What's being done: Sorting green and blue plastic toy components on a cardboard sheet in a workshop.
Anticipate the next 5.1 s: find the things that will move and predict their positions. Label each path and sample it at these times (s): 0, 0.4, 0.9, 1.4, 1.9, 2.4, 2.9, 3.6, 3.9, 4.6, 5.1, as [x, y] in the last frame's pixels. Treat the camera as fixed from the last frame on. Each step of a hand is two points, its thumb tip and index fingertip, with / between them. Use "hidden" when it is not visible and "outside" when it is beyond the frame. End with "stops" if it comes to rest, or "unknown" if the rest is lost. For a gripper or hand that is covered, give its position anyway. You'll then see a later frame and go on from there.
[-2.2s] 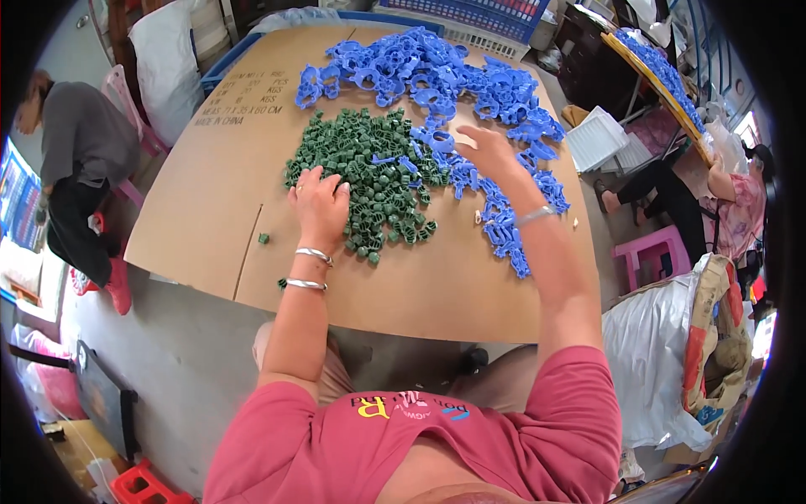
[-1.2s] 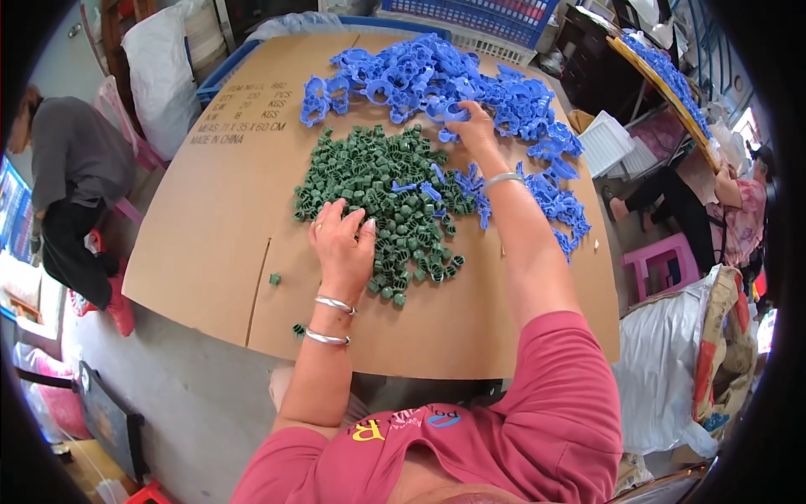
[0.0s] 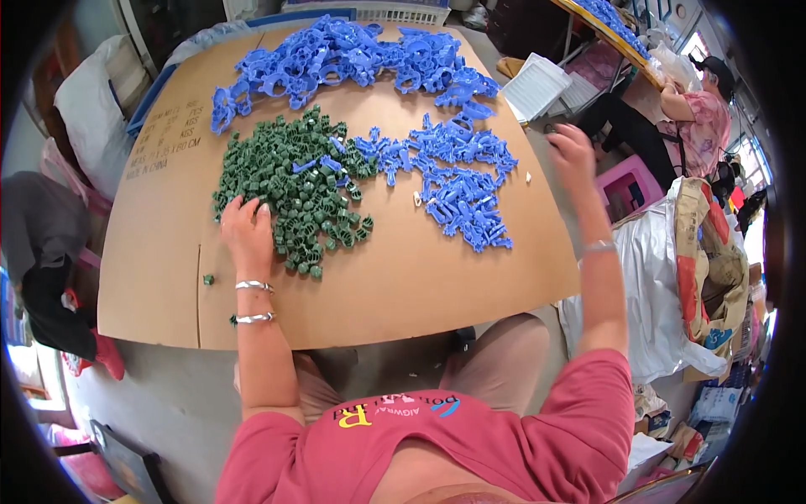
bunch of blue plastic frames: [466, 96] [466, 96] [456, 93] [456, 95] [451, 92] [452, 90] [715, 218] hidden hidden hidden hidden
left hand: [263, 209]/[255, 202] [264, 213]/[256, 204] [270, 219]/[262, 208] [271, 219]/[263, 208] [273, 217]/[264, 208] [269, 209]/[261, 201] [255, 205]/[247, 197] [262, 205]/[255, 197] [267, 209]/[258, 201] [282, 226]/[274, 214] [280, 222]/[273, 211]
right hand: [556, 149]/[556, 135] [457, 103]/[471, 61] [458, 100]/[467, 74] [459, 102]/[465, 76] [456, 98]/[461, 82] [451, 101]/[450, 82] [712, 218]/[723, 213] [597, 181]/[595, 173] [458, 113]/[460, 90] [408, 80]/[411, 53] [416, 85]/[423, 71]

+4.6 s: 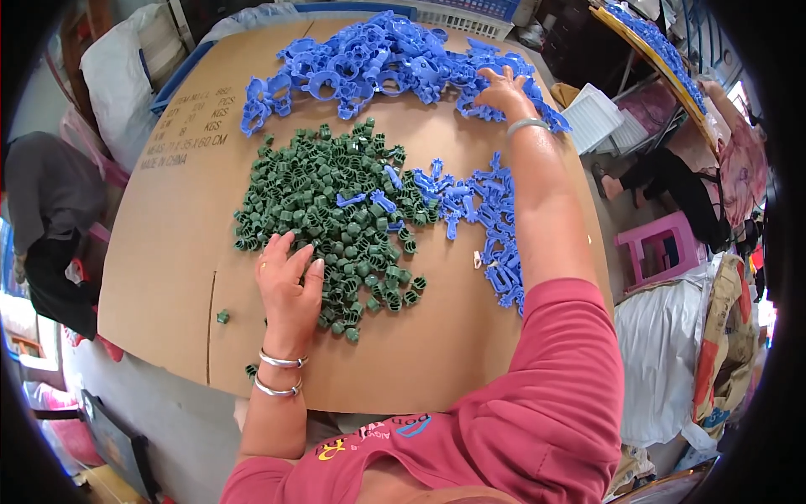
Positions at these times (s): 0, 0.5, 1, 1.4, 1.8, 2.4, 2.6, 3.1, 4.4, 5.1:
bunch of blue plastic frames: [484, 96] [492, 106] [487, 117] [493, 105] [603, 258] [735, 360] hidden hidden hidden hidden
bunch of blue plastic frames: [359, 91] [359, 91] [359, 91] [359, 91] [359, 91] [359, 91] [359, 91] [359, 91] [359, 91] [336, 74]
left hand: [319, 265]/[311, 249] [317, 260]/[310, 246] [319, 250]/[311, 237] [314, 246]/[306, 233] [303, 240]/[295, 230] [303, 239]/[294, 227] [312, 234]/[303, 223] [310, 244]/[302, 232] [332, 263]/[322, 247] unknown
right hand: [479, 102]/[485, 72] [487, 111]/[495, 95] [484, 133]/[490, 114] [489, 109]/[490, 99] [595, 252]/[602, 228] unknown

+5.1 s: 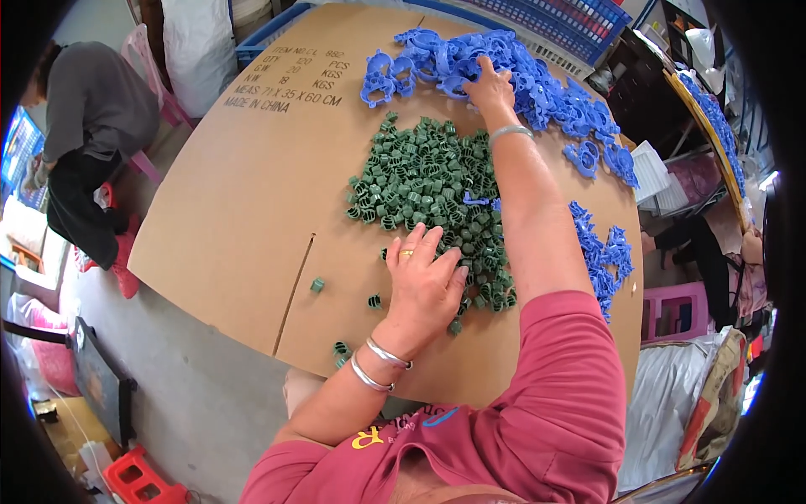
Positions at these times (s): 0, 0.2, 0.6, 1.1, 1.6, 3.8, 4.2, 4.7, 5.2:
bunch of blue plastic frames: [463, 78] [460, 86] [466, 88] [470, 95] [544, 123] hidden hidden hidden hidden
right hand: [464, 85]/[480, 61] [457, 98]/[470, 79] [469, 99]/[477, 82] [472, 108]/[478, 86] [534, 133]/[536, 105] unknown

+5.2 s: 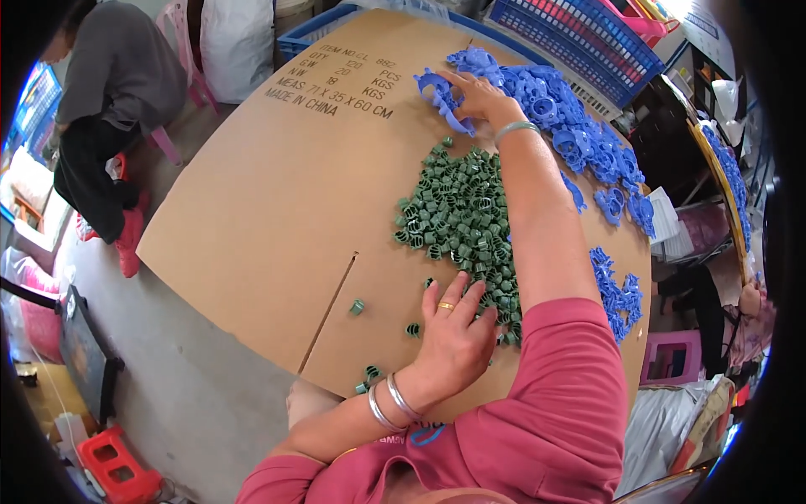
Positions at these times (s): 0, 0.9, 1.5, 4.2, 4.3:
bunch of blue plastic frames: [445, 101] [453, 105] [528, 127] hidden hidden
left hand: [491, 331]/[495, 311] [490, 325]/[491, 306] [477, 301]/[478, 287] [439, 287]/[439, 272] [440, 288]/[440, 274]
right hand: [456, 121]/[442, 74] [462, 126]/[445, 84] [546, 165]/[533, 102] [561, 151]/[587, 115] [560, 153]/[584, 118]

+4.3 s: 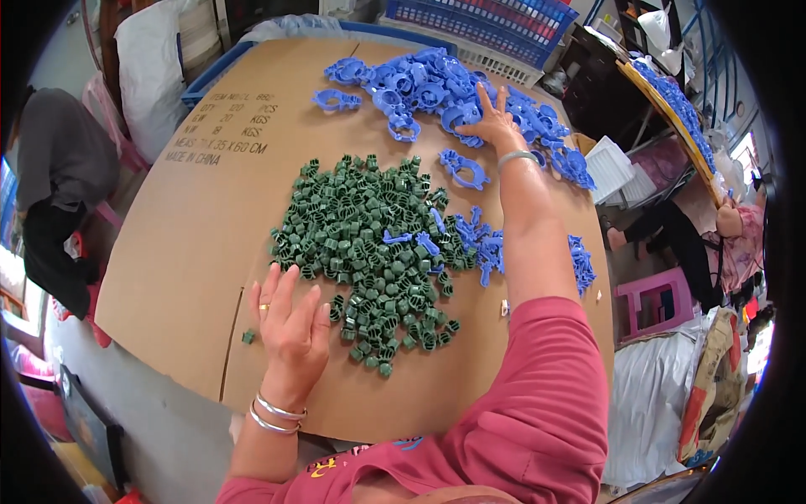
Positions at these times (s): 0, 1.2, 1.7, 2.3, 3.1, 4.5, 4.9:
bunch of blue plastic frames: [466, 118] [526, 136] hidden hidden hidden hidden hidden
bunch of blue plastic frames: [403, 122] [403, 122] [403, 122] [403, 122] [399, 114] [531, 374] [737, 387]
left hand: [320, 305]/[316, 291] [309, 283]/[304, 270] [262, 271]/[257, 261] [280, 269]/[273, 258] [299, 291]/[295, 277] [242, 261]/[246, 247] [229, 250]/[225, 236]
right hand: [461, 130]/[480, 85] [507, 157]/[533, 113] unknown

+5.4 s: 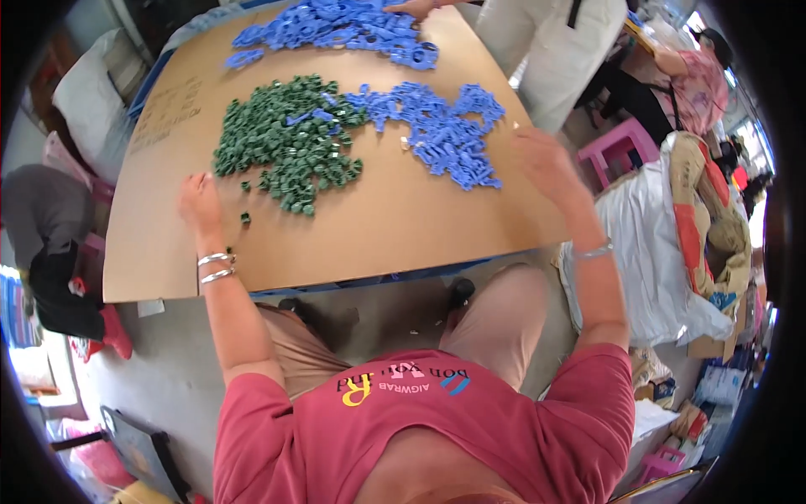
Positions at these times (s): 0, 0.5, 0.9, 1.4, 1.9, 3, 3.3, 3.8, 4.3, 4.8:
handful of small blue plastic clips: [377, 106] [377, 106] [383, 107] [372, 107] [415, 106] stops
few small blue plastic clips: [315, 116] [315, 116] [315, 116] [315, 116] [315, 116] [315, 116] [315, 116] [315, 116] [308, 111] [289, 121]
left hand: [205, 178]/[199, 176] [203, 171]/[198, 170] [205, 169]/[200, 169] [215, 171]/[209, 170] [229, 174]/[224, 171] [222, 178]/[217, 174] [219, 178]/[215, 176] [264, 186]/[256, 175] [268, 191]/[261, 182] [231, 219]/[213, 204]
right hand: [522, 159]/[515, 142] [381, 128]/[355, 90] [393, 125]/[385, 98] [347, 91]/[349, 88] [368, 88]/[365, 82] [396, 111]/[378, 98] [420, 109]/[414, 100] [404, 110]/[409, 108] [324, 108]/[334, 101] [301, 118]/[290, 112]

